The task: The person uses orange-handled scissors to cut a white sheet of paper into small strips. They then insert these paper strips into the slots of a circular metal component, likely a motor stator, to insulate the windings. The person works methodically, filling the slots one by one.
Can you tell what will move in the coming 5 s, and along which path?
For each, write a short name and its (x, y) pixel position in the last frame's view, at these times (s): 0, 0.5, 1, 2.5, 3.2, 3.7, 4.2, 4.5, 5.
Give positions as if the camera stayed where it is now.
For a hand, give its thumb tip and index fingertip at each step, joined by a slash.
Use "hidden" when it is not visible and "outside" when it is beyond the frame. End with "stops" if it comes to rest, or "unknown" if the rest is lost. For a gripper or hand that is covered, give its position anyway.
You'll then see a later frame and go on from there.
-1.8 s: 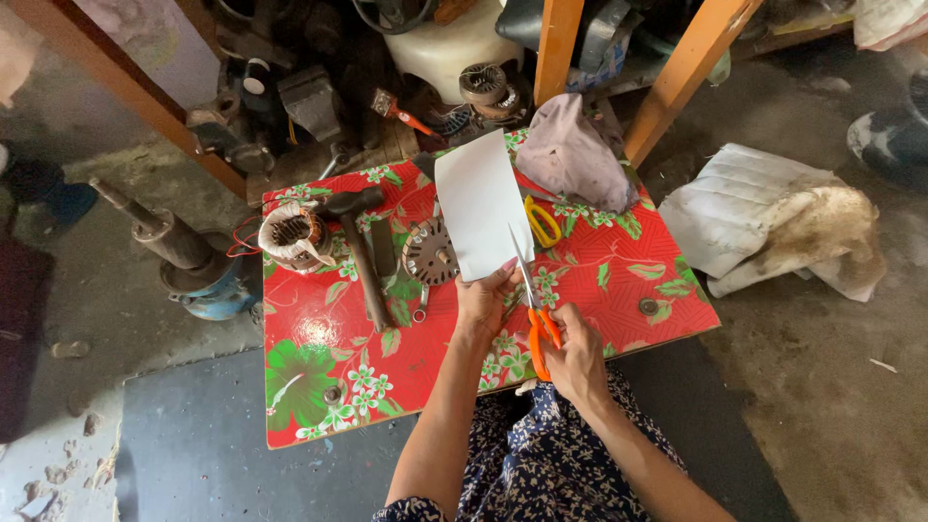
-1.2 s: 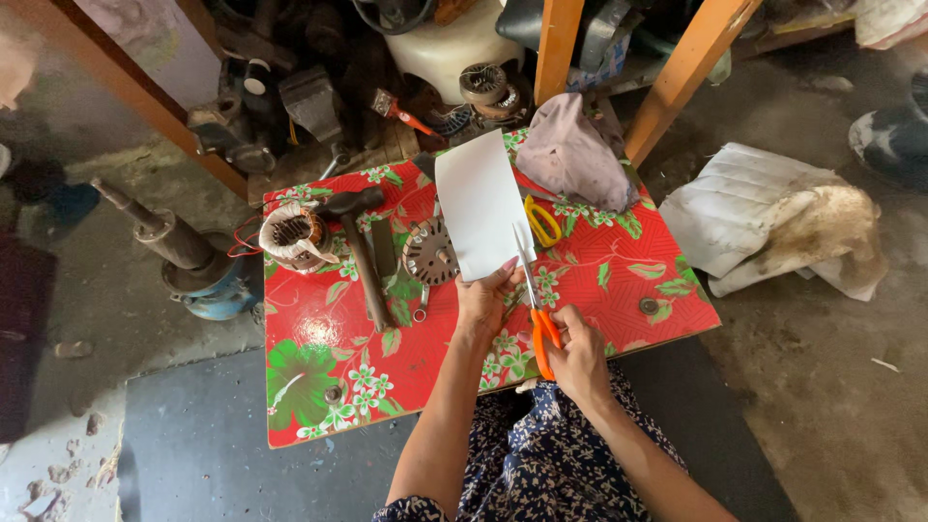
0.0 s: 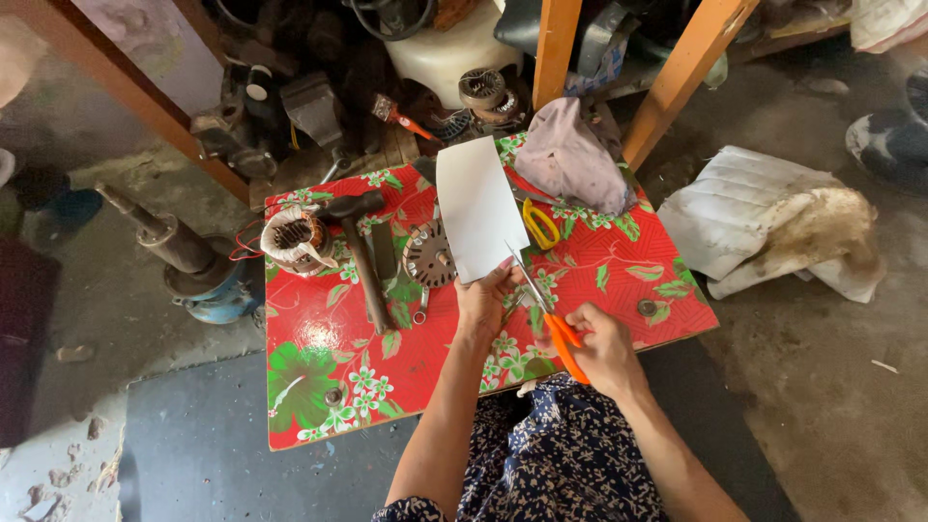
orange-handled scissors: (551, 316) (593, 269) (584, 269) stops
white paper sheet: (480, 209) (519, 176) (529, 190) stops
small white paper strip: (522, 248) (525, 295) (525, 295) (523, 297) (524, 299) (518, 292) stops
left hand: (506, 262)/(501, 255) (524, 238)/(522, 237) (526, 238)/(523, 250) (457, 327)/(459, 320) (527, 310)/(515, 278) (519, 299)/(505, 286) (518, 305)/(511, 291) (517, 301)/(512, 293) (511, 286)/(509, 277)
right hand: (555, 337)/(563, 327) (601, 290)/(609, 268) (587, 280)/(595, 260) (525, 305)/(531, 293) (539, 298)/(536, 284) (546, 294)/(532, 270) (543, 296)/(529, 277) (540, 295)/(527, 279) (523, 302)/(524, 278)

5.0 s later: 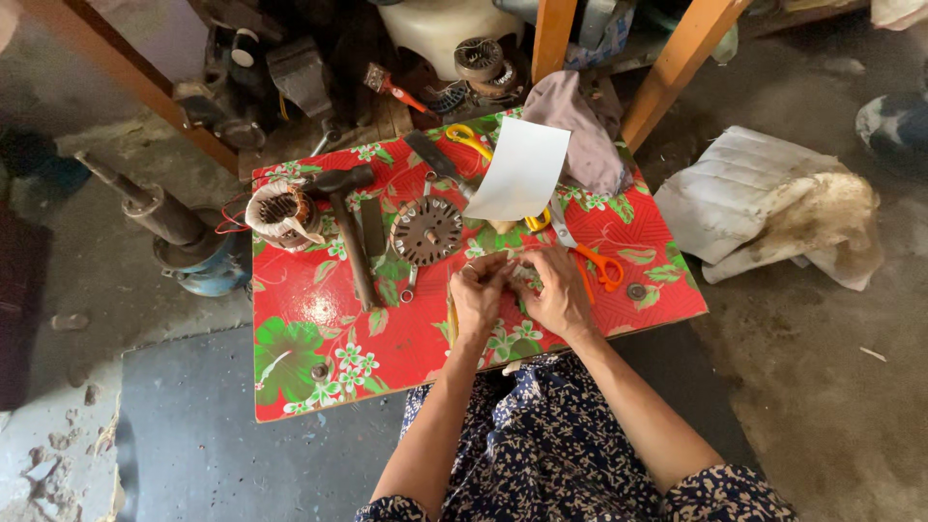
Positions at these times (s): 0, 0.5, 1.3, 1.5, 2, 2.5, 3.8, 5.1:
small white paper strip: (516, 268) (519, 266) (521, 269) (522, 270) (521, 274) (519, 274) (524, 269) (486, 244)
round slotted metal stator with shaft: (426, 231) (426, 231) (426, 231) (426, 231) (426, 231) (426, 231) (442, 218) (443, 214)
left hand: (508, 265)/(506, 255) (514, 270)/(514, 260) (517, 272)/(515, 259) (516, 273)/(516, 263) (513, 270)/(514, 260) (514, 272)/(510, 255) (431, 241)/(422, 241) (448, 236)/(438, 233)
right hand: (519, 282)/(521, 258) (522, 280)/(524, 262) (532, 274)/(533, 270) (530, 273)/(532, 270) (524, 281)/(528, 271) (533, 274)/(529, 272) (530, 275)/(535, 272) (488, 247)/(491, 243)

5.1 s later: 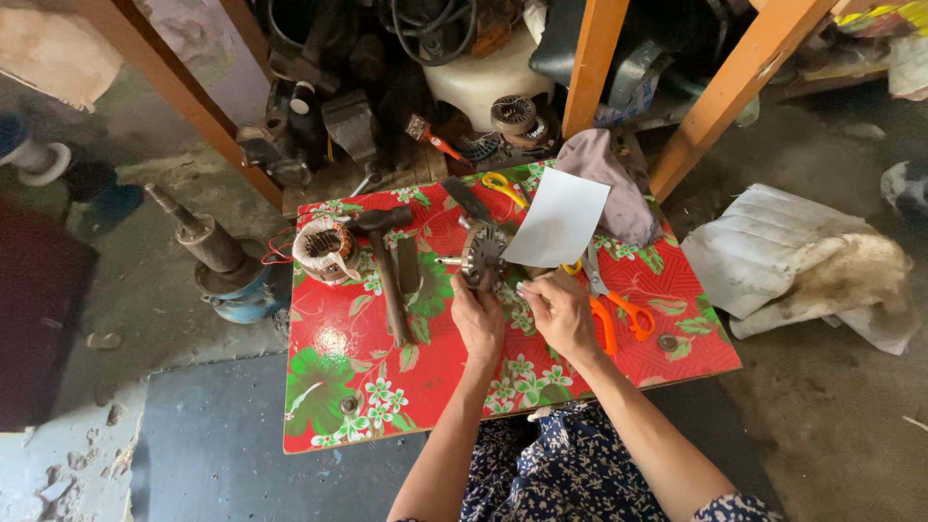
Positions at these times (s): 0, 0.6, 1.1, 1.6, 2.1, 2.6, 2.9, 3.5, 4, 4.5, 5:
small white paper strip: (522, 289) (475, 261) (477, 260) (478, 261) (478, 260) (478, 261) hidden hidden hidden hidden hidden
left hand: (484, 280)/(474, 276) (492, 284)/(465, 262) (477, 280)/(462, 257) stops
right hand: (524, 291)/(527, 288) (485, 256)/(484, 255) (485, 252)/(481, 249) (481, 260)/(486, 253) (478, 256)/(487, 255) (481, 259)/(488, 250) (497, 273)/(490, 251) (496, 283)/(483, 253) stops

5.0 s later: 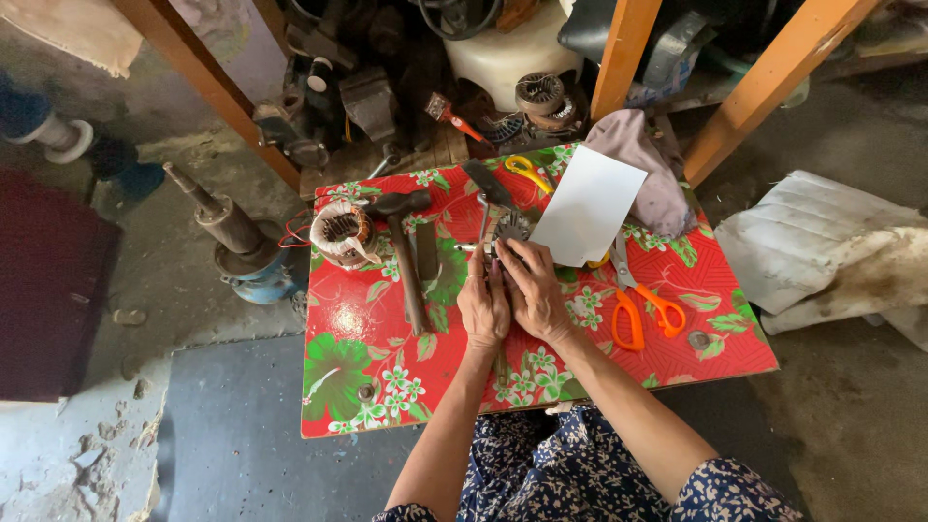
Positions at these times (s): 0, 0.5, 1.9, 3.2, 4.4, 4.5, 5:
left hand: (492, 265)/(481, 242) (492, 268)/(462, 241) (533, 309)/(535, 299) (527, 324)/(529, 315) (530, 290)/(535, 296) stops
right hand: (510, 275)/(500, 243) (567, 254)/(552, 233) (551, 303)/(557, 301) (552, 307)/(549, 288) stops

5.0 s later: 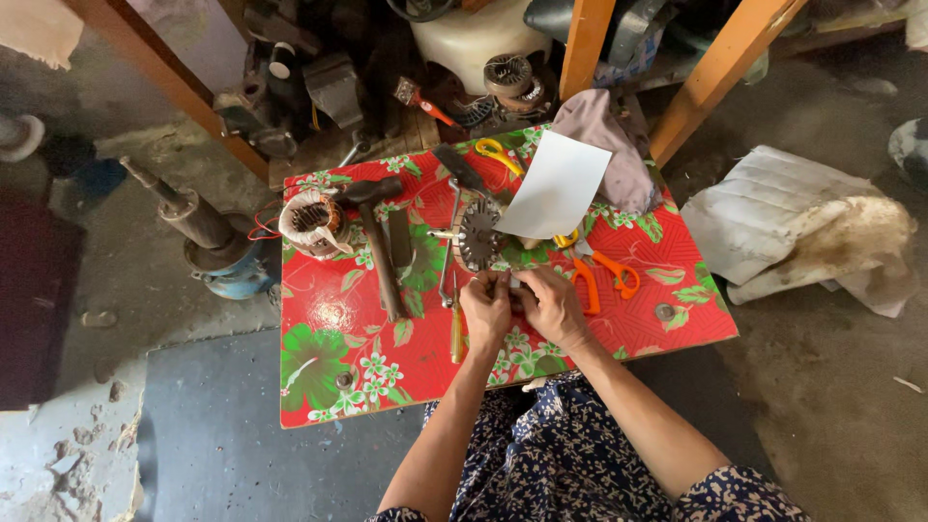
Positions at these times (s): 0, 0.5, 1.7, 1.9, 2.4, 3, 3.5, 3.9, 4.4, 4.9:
small white paper strip: (515, 283) (518, 281) (508, 283) (508, 285) (509, 288) (518, 278) (484, 258) (458, 243) stops
left hand: (505, 273)/(509, 283) (510, 278)/(514, 278) (503, 274)/(507, 283) (501, 272)/(502, 283) (500, 275)/(502, 289) (472, 280)/(464, 277) (465, 274)/(446, 252) stops
right hand: (524, 288)/(518, 275) (525, 284)/(525, 282) (522, 286)/(517, 280) (515, 297)/(512, 283) (517, 296)/(513, 281) (523, 282)/(520, 279) (499, 256)/(491, 253) (476, 248)/(470, 246) (479, 255)/(467, 244) (475, 246)/(471, 245)

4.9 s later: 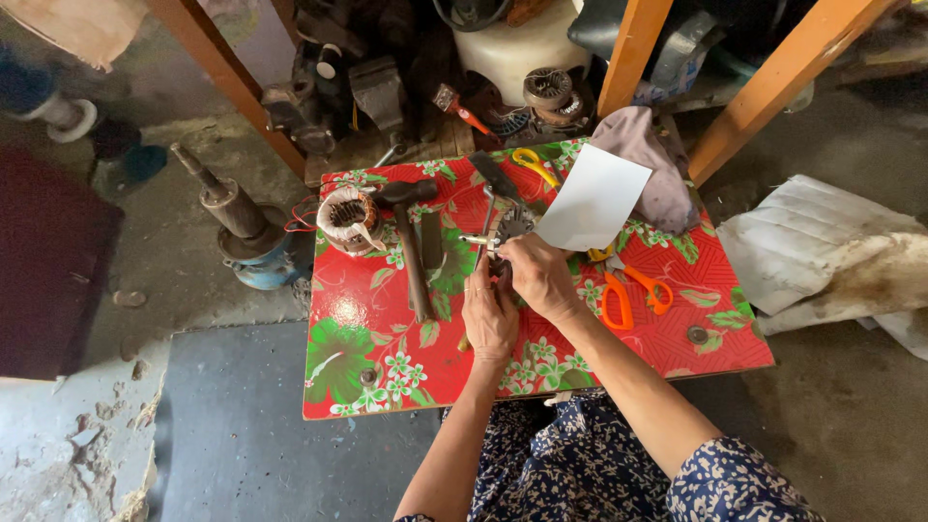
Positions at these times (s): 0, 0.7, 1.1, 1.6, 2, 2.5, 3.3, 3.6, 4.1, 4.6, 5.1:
right hand: (511, 252)/(507, 250) (510, 253)/(501, 249) (515, 262)/(517, 244) (521, 274)/(513, 246) stops

